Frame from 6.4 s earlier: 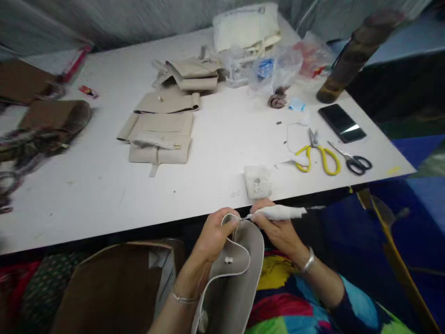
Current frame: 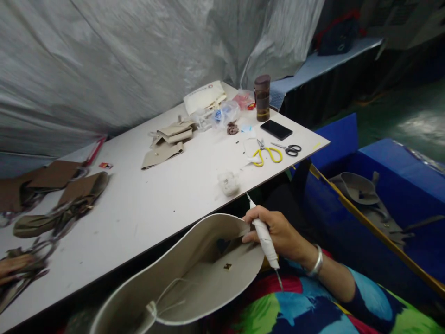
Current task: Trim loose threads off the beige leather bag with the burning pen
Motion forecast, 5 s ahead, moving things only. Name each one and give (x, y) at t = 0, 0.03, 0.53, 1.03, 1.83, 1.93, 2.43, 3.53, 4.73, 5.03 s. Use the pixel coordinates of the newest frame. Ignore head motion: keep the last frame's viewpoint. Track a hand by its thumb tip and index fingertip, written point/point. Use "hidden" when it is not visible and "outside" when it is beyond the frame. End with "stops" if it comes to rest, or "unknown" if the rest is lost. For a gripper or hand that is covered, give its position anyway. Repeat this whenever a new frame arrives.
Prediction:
white burning pen: (265, 240) (266, 241) (274, 257) (268, 257) (246, 226) (245, 225) (265, 190) (250, 185) (250, 187) (245, 186)
beige leather bag: (184, 276) (185, 276) (187, 285) (214, 310) (225, 267) (227, 263) (236, 243) (232, 234) (233, 239) (233, 240)
right hand: (242, 241)/(247, 228) (242, 241)/(247, 228) (242, 249)/(249, 243) (231, 276)/(236, 253) (230, 219)/(234, 217) (229, 217)/(234, 216) (247, 187)/(245, 183) (233, 188)/(234, 185) (235, 194)/(238, 199) (232, 193)/(237, 200)

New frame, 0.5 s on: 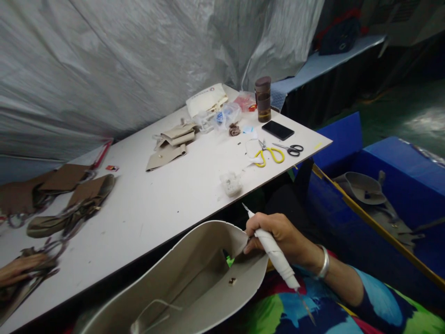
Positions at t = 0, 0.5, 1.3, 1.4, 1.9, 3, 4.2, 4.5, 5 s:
white burning pen: (275, 256) (270, 255) (249, 226) (247, 225) (267, 190) (251, 186) (252, 187) (247, 186) (260, 172)
beige leather bag: (191, 283) (217, 307) (228, 267) (230, 262) (239, 243) (234, 234) (235, 239) stops
right hand: (244, 248)/(251, 242) (234, 274)/(238, 253) (232, 219)/(236, 217) (232, 217)/(236, 216) (249, 187)/(247, 183) (235, 188)/(235, 185) (237, 194)/(240, 199) (234, 194)/(239, 200) (244, 177)/(246, 183)

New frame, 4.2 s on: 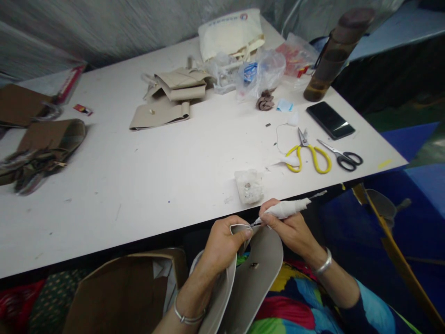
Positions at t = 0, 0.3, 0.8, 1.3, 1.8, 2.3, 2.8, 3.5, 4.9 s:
white burning pen: (286, 209) (279, 206) (309, 195) (289, 205) (302, 203) (277, 204) (274, 203) (310, 267) (286, 287)
beige leather bag: (247, 276) (247, 276) (248, 274) (242, 272) (241, 274) (241, 276) (244, 279) (247, 299) outside
left hand: (254, 231)/(250, 234) (255, 235)/(252, 238) (254, 233)/(251, 234) (241, 224)/(235, 224) (241, 226)/(237, 226) (244, 227)/(240, 228) (246, 228)/(242, 228) (250, 237)/(244, 236) (259, 277)/(260, 252)
right hand: (262, 213)/(262, 218) (259, 215)/(261, 221) (280, 193)/(276, 199) (264, 198)/(264, 197) (266, 201)/(265, 202) (255, 211)/(255, 216) (252, 213)/(251, 214) (276, 243)/(267, 236) (257, 267)/(264, 269)

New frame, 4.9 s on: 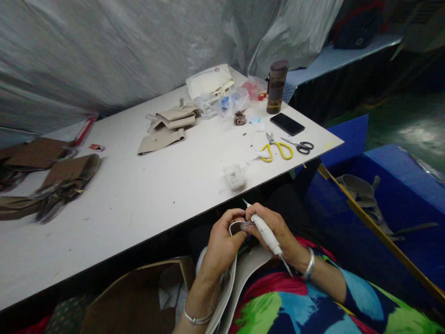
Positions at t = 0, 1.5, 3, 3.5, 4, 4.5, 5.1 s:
white burning pen: (266, 234) (256, 225) (302, 237) (248, 245) (243, 251) (243, 247) (255, 244)
beige leather bag: (236, 274) (225, 261) hidden outside (181, 326) (187, 321) (203, 320)
left hand: (247, 234)/(246, 217) outside unknown
right hand: (245, 227)/(249, 224) (241, 219)/(245, 218) (262, 219)/(260, 213) (215, 277)/(208, 230) (224, 253)/(209, 245) (224, 246)/(216, 241) (219, 252)/(224, 237)

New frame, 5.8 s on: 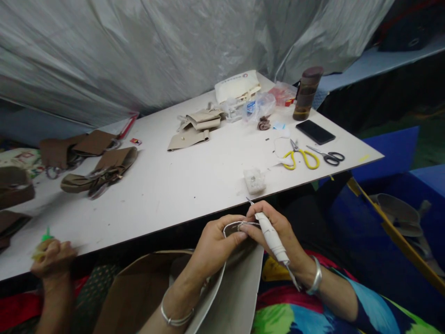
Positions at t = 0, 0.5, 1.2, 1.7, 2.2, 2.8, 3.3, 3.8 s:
white burning pen: (271, 237) (296, 201) (284, 187) (281, 186) (283, 189) (275, 195) (293, 182) (283, 186)
beige leather bag: (233, 283) (247, 249) (249, 235) (246, 238) (247, 241) (250, 241) (248, 240) (244, 237)
left hand: (248, 234)/(249, 221) (250, 219)/(249, 226) (254, 210)/(254, 214) (255, 213)/(255, 214) (258, 214)/(258, 216) (260, 218)/(260, 222) (254, 215)/(253, 219) (247, 208)/(245, 213)
right hand: (242, 228)/(249, 221) (273, 192)/(270, 190) (263, 184)/(265, 185) (261, 184)/(263, 184) (263, 194)/(264, 199) (257, 200)/(261, 207) (269, 182)/(270, 189) (262, 183)/(264, 185)

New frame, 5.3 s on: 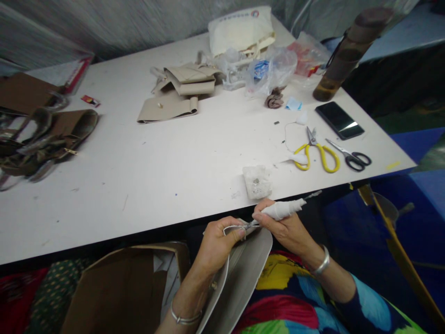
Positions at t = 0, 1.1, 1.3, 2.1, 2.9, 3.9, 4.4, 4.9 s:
white burning pen: (282, 210) (338, 248) (322, 270) (277, 279) (330, 316) outside hidden (387, 267)
beige leather bag: (236, 276) (240, 306) (243, 315) outside outside outside outside outside
left hand: (247, 230)/(247, 231) (256, 250)/(256, 253) (257, 254)/(256, 256) (257, 269)/(255, 250) (249, 280)/(257, 243) (238, 244)/(238, 230) unknown
right hand: (254, 214)/(256, 221) (289, 238)/(283, 234) (286, 249)/(281, 236) (252, 277)/(258, 264) (290, 284)/(294, 280) outside unknown

